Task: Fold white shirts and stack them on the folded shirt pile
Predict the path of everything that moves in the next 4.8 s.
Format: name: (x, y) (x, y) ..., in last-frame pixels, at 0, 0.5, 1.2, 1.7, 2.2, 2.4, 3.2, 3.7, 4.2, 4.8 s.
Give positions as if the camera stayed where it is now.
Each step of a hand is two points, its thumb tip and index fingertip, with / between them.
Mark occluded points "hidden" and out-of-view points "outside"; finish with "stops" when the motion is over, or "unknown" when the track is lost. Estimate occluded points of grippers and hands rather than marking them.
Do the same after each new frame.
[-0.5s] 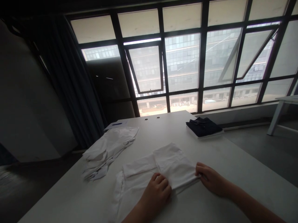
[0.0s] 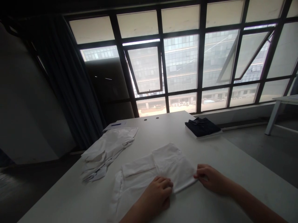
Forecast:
white collared shirt: (155, 171) (149, 172) (148, 174) (148, 174) (148, 173) (148, 173) (147, 174) (145, 178) (148, 183) (149, 185)
left hand: (169, 199)/(172, 197) (161, 202)/(166, 197) (170, 201)/(178, 185) (164, 193)/(174, 183) (158, 195)/(170, 185) (157, 197)/(169, 187) (176, 203)/(175, 175) (171, 208)/(175, 186) (157, 152)/(155, 155) (154, 153)/(154, 155)
right hand: (199, 179)/(198, 181) (192, 185)/(187, 184) (192, 197)/(186, 196) (195, 199)/(187, 198) (194, 199)/(187, 199) (196, 199)/(185, 196) (185, 186)/(179, 177) (183, 207)/(175, 184) (179, 153)/(179, 157) (178, 154)/(180, 158)

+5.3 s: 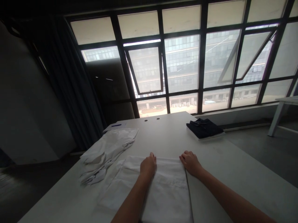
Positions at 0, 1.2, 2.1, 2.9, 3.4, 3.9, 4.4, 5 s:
white collared shirt: (150, 188) (146, 185) (143, 172) (143, 170) stops
left hand: (155, 157)/(154, 158) (171, 170)/(169, 164) (166, 163)/(166, 161) (169, 173)/(171, 174) (169, 175)/(172, 175) (166, 178)/(171, 178) (152, 182)/(156, 184) (157, 181)/(158, 184)
right hand: (180, 156)/(182, 160) (177, 173)/(169, 162) (178, 180)/(175, 172) (186, 171)/(179, 169) (189, 174)/(181, 170) (190, 172)/(183, 173) (182, 169)/(184, 173) (181, 161)/(179, 159)

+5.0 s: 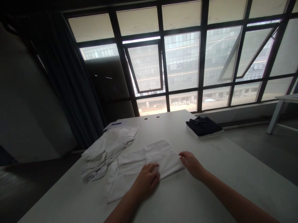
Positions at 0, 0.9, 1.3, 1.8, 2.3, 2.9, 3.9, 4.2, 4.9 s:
white collared shirt: (143, 166) (143, 176) (145, 177) (147, 177) (145, 184) (148, 180) (157, 173) (164, 173) (166, 174)
left hand: (157, 178)/(158, 180) (161, 175)/(157, 163) (154, 168)/(154, 167) (147, 167)/(151, 163) (175, 194)/(172, 172) (168, 194)/(170, 172) (170, 207)/(169, 177) (167, 192)/(162, 186) (171, 204)/(167, 175)
right hand: (181, 158)/(178, 156) (173, 173)/(170, 167) (169, 179)/(166, 164) (170, 180)/(165, 164) (170, 172)/(169, 170) (171, 171)/(171, 165) (169, 174)/(169, 165) (168, 199)/(176, 194) (184, 153)/(191, 157)

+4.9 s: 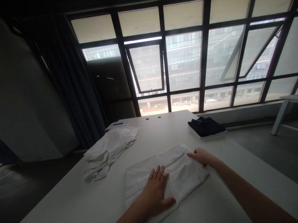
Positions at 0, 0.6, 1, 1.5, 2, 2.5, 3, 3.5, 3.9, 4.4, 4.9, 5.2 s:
white collared shirt: (169, 175) (169, 174) (174, 169) (170, 165) (176, 162) (167, 165) (167, 164) (166, 161) (168, 157) (173, 156) stops
left hand: (175, 205)/(169, 176) (172, 199)/(168, 170) (172, 210)/(172, 177) (167, 191)/(165, 171) (170, 198)/(171, 175) (167, 189)/(166, 177) (164, 186)/(165, 179) (165, 197)/(165, 191) (165, 183)/(167, 182) (162, 175)/(161, 173) (165, 173)/(162, 165) (165, 172)/(159, 165)
right hand: (187, 154)/(194, 158) (191, 160)/(192, 159) (197, 146)/(197, 148) (192, 146)/(191, 145) (201, 140)/(200, 139) (171, 170)/(162, 165) (176, 185)/(171, 177) (177, 171)/(175, 170) (177, 161)/(174, 162) (171, 167)/(168, 169) (168, 171)/(167, 173) (168, 172)/(166, 173)

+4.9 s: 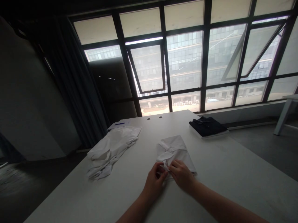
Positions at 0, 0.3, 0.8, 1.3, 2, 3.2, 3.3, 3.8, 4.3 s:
left hand: (167, 172)/(164, 164) (167, 171)/(161, 164) (168, 172)/(165, 171) (166, 169)/(163, 175) (163, 169)/(160, 176) (167, 174)/(165, 177) (167, 175)/(165, 176) (165, 172)/(163, 176) (158, 161)/(157, 168)
right hand: (170, 170)/(169, 172) (170, 171)/(168, 172) (170, 171)/(169, 173) (172, 173)/(168, 172) (195, 172)/(191, 167) (196, 170)/(194, 170) (195, 169)/(195, 170) (196, 171)/(195, 171) (189, 170)/(187, 171)

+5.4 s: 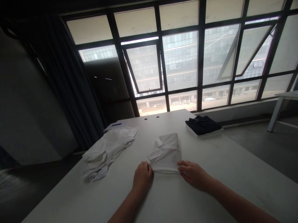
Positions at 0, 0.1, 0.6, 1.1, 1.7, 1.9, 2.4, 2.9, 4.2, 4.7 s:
white collared shirt: (166, 154) (166, 154) (166, 154) (166, 154) (168, 161) (167, 161) (168, 161) (170, 164) (165, 158) (165, 159)
left hand: (149, 166)/(150, 170) (148, 166)/(149, 169) (166, 180)/(165, 166) (169, 185)/(167, 168) (165, 178)/(157, 162) (164, 178)/(156, 161) (153, 175)/(155, 159) (163, 173)/(156, 160) (162, 184)/(171, 172) (159, 188)/(172, 172)

